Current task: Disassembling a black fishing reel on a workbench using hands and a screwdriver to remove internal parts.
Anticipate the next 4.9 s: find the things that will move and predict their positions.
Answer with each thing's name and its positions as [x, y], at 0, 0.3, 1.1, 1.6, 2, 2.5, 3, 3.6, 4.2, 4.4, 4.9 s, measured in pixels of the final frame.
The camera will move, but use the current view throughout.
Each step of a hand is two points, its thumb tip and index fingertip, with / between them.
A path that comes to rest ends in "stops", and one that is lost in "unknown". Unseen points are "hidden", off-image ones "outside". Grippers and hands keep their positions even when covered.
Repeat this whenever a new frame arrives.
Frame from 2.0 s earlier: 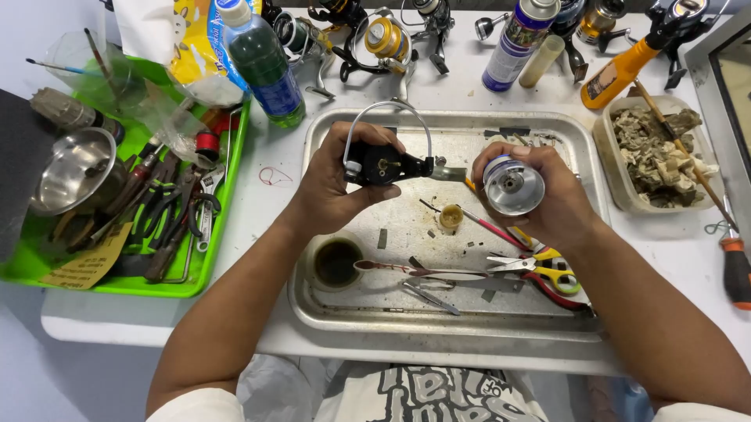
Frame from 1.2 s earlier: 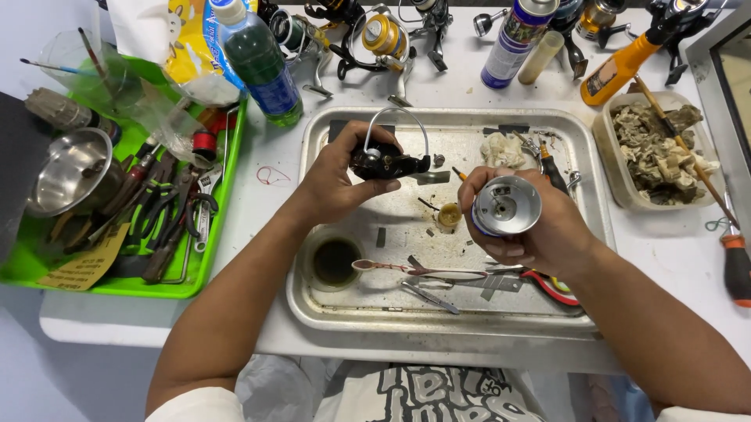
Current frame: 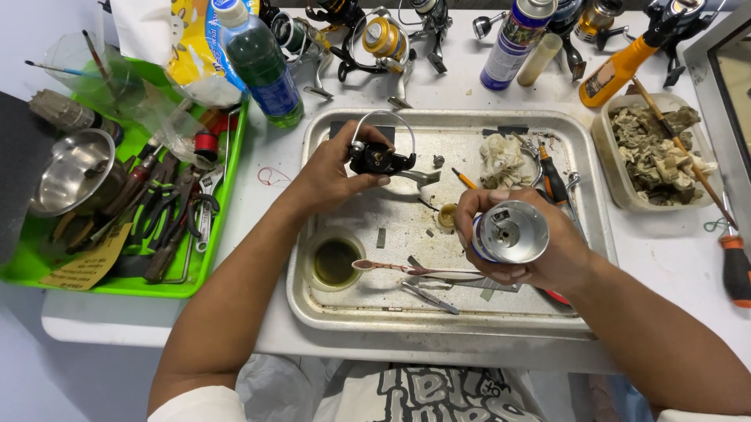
silver and blue reel spool: [510, 232] [510, 244] [487, 256] [486, 253] [493, 252] [495, 262] [501, 235] [500, 230] [487, 228] [483, 221] [453, 234]
left hand: [389, 184]/[381, 141] [386, 186]/[382, 143] [386, 186]/[384, 144] [379, 185]/[382, 137] [383, 188]/[382, 134] [383, 191]/[384, 132] [382, 193]/[385, 135] [375, 197]/[391, 158] [365, 196]/[397, 147] [367, 194]/[397, 123] [445, 269]/[457, 199]
right hand: [496, 190]/[464, 233] [494, 200]/[462, 245] [487, 217]/[453, 232] [485, 211]/[454, 234] [486, 213]/[456, 239] [491, 221]/[458, 246] [489, 199]/[464, 237] [488, 195]/[462, 234] [478, 190]/[451, 220] [476, 186]/[451, 217] [463, 194]/[444, 212]

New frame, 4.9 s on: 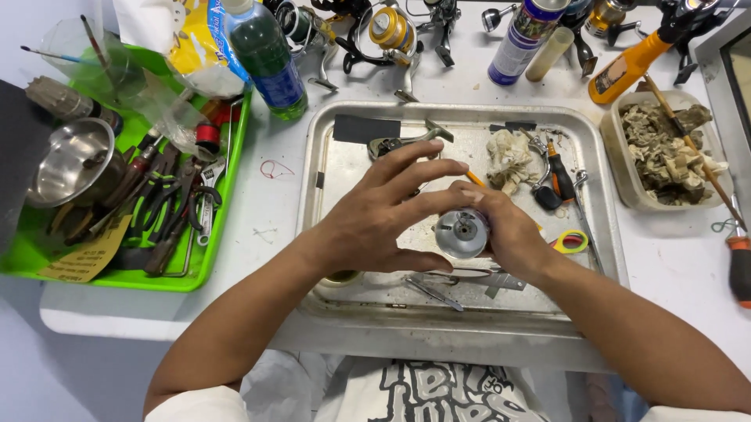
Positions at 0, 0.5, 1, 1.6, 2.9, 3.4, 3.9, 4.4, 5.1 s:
silver and blue reel spool: [461, 232] [464, 254] [462, 253] [445, 221] [427, 220] [432, 218] [433, 218] [402, 174] [347, 162]
small round drag knob: hidden hidden hidden hidden [487, 229] [476, 227] [481, 220] [481, 209] [491, 166]
left hand: [455, 268]/[470, 197] [447, 252]/[473, 228] [457, 249]/[477, 222] [461, 258]/[435, 198] [430, 236]/[428, 192] [432, 226]/[435, 192] [434, 229]/[434, 194] [409, 205]/[404, 147] [345, 184]/[350, 143]
right hand: [472, 192]/[452, 210] [476, 195]/[451, 220] [474, 195]/[454, 224] [459, 201]/[444, 231] [495, 180]/[447, 210] [488, 187]/[449, 207] [497, 168]/[447, 202] [467, 178]/[455, 199] [491, 191]/[472, 157]

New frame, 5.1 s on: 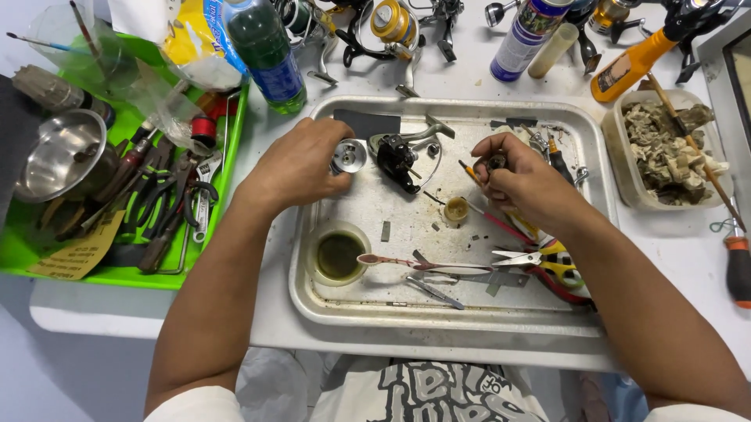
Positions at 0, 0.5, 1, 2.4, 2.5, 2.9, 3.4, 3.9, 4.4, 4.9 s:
black fishing reel: [400, 157] [400, 157] [401, 158] [449, 200] [449, 202] [453, 214] [432, 224] [442, 171] [443, 178] [445, 178]
small round drag knob: [495, 162] [490, 157] hidden [480, 135] stops
left hand: [345, 179]/[350, 137] [353, 181]/[355, 132] [393, 165]/[406, 138] [431, 194]/[425, 176] [430, 197]/[424, 178] [434, 197]/[437, 181] [424, 178]/[446, 169] [439, 211]/[435, 126] [396, 163]/[416, 123] [418, 182]/[437, 136]
right hand: [494, 187]/[475, 152] [482, 177]/[463, 146] [485, 139]/[470, 124] [451, 188]/[439, 190] [451, 184]/[443, 185] [449, 176]/[430, 170] [475, 196]/[451, 170] [526, 145]/[494, 163] [533, 141]/[502, 156] [532, 138]/[499, 157]

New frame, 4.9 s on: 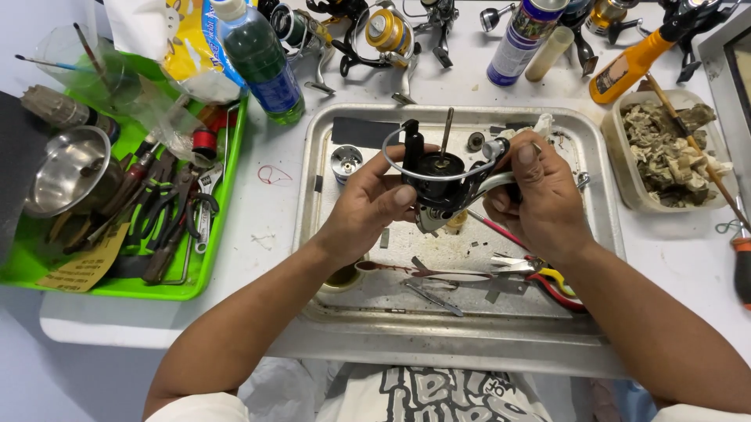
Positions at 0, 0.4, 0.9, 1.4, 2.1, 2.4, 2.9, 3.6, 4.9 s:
black fishing reel: [440, 185] [418, 194] [435, 184] stops
left hand: [411, 191]/[431, 144] [443, 255]/[418, 156] [403, 181]/[415, 122] [387, 177]/[422, 132] [424, 206]/[428, 138] [432, 210]/[433, 136] [392, 176]/[424, 142] [384, 169]/[417, 131] [395, 171]/[418, 132]
right hand: [525, 144]/[493, 164] [503, 163]/[473, 173] [524, 149]/[487, 160] [524, 147]/[487, 157] [522, 146]/[485, 155] [521, 149]/[483, 156] [520, 147]/[482, 154] [519, 145]/[486, 144] [515, 146]/[481, 144]

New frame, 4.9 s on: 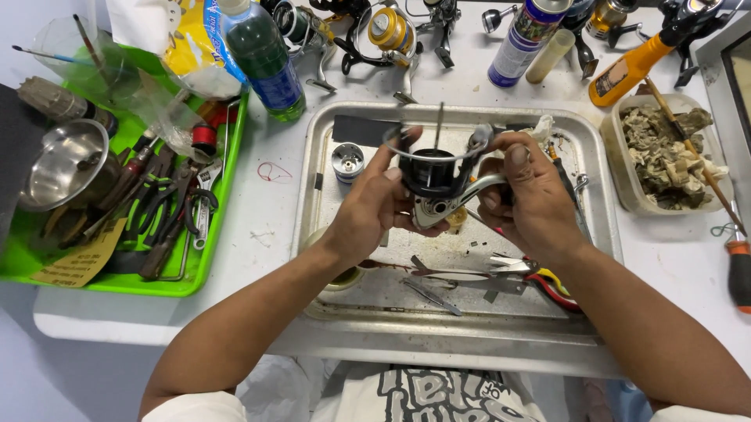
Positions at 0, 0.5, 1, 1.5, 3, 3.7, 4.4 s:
left hand: [399, 169]/[421, 131] [396, 173]/[427, 135] [433, 204]/[439, 150] [397, 166]/[414, 124] [417, 183]/[431, 139] [402, 168]/[412, 127] [391, 173]/[404, 128]
right hand: [517, 147]/[484, 144] [523, 143]/[486, 140] [522, 146]/[488, 142] [526, 151]/[488, 140] [525, 150]/[493, 140] [523, 144]/[489, 135] [529, 144]/[497, 128]

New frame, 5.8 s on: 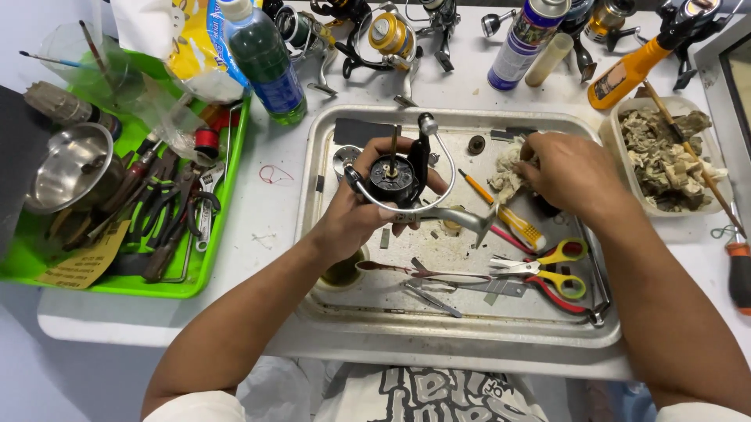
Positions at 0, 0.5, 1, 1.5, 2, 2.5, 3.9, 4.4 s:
black fishing reel: [394, 184] [417, 211] [434, 231] [412, 201] [402, 187] [365, 139] [325, 119] [315, 121]
crumpled stained white rag: [512, 166] [499, 163] [484, 179] [543, 134] [537, 148] [507, 160] stops
small yellowish grease cup: [452, 225] [452, 225] [452, 225] [452, 225] [452, 225] [452, 225] [448, 184] hidden
left hand: [398, 210]/[413, 154] [403, 236]/[456, 166] [420, 263]/[471, 187] [406, 230]/[423, 173] [410, 215]/[410, 159] [378, 168]/[366, 111] [343, 145]/[322, 81] [337, 147]/[312, 77]
right hand: [518, 169]/[531, 162] [503, 191]/[508, 175] [481, 196]/[482, 178] [536, 133]/[550, 142] [536, 161]/[546, 126] [526, 172]/[506, 131] [456, 203]/[457, 174] [447, 135]/[456, 118]

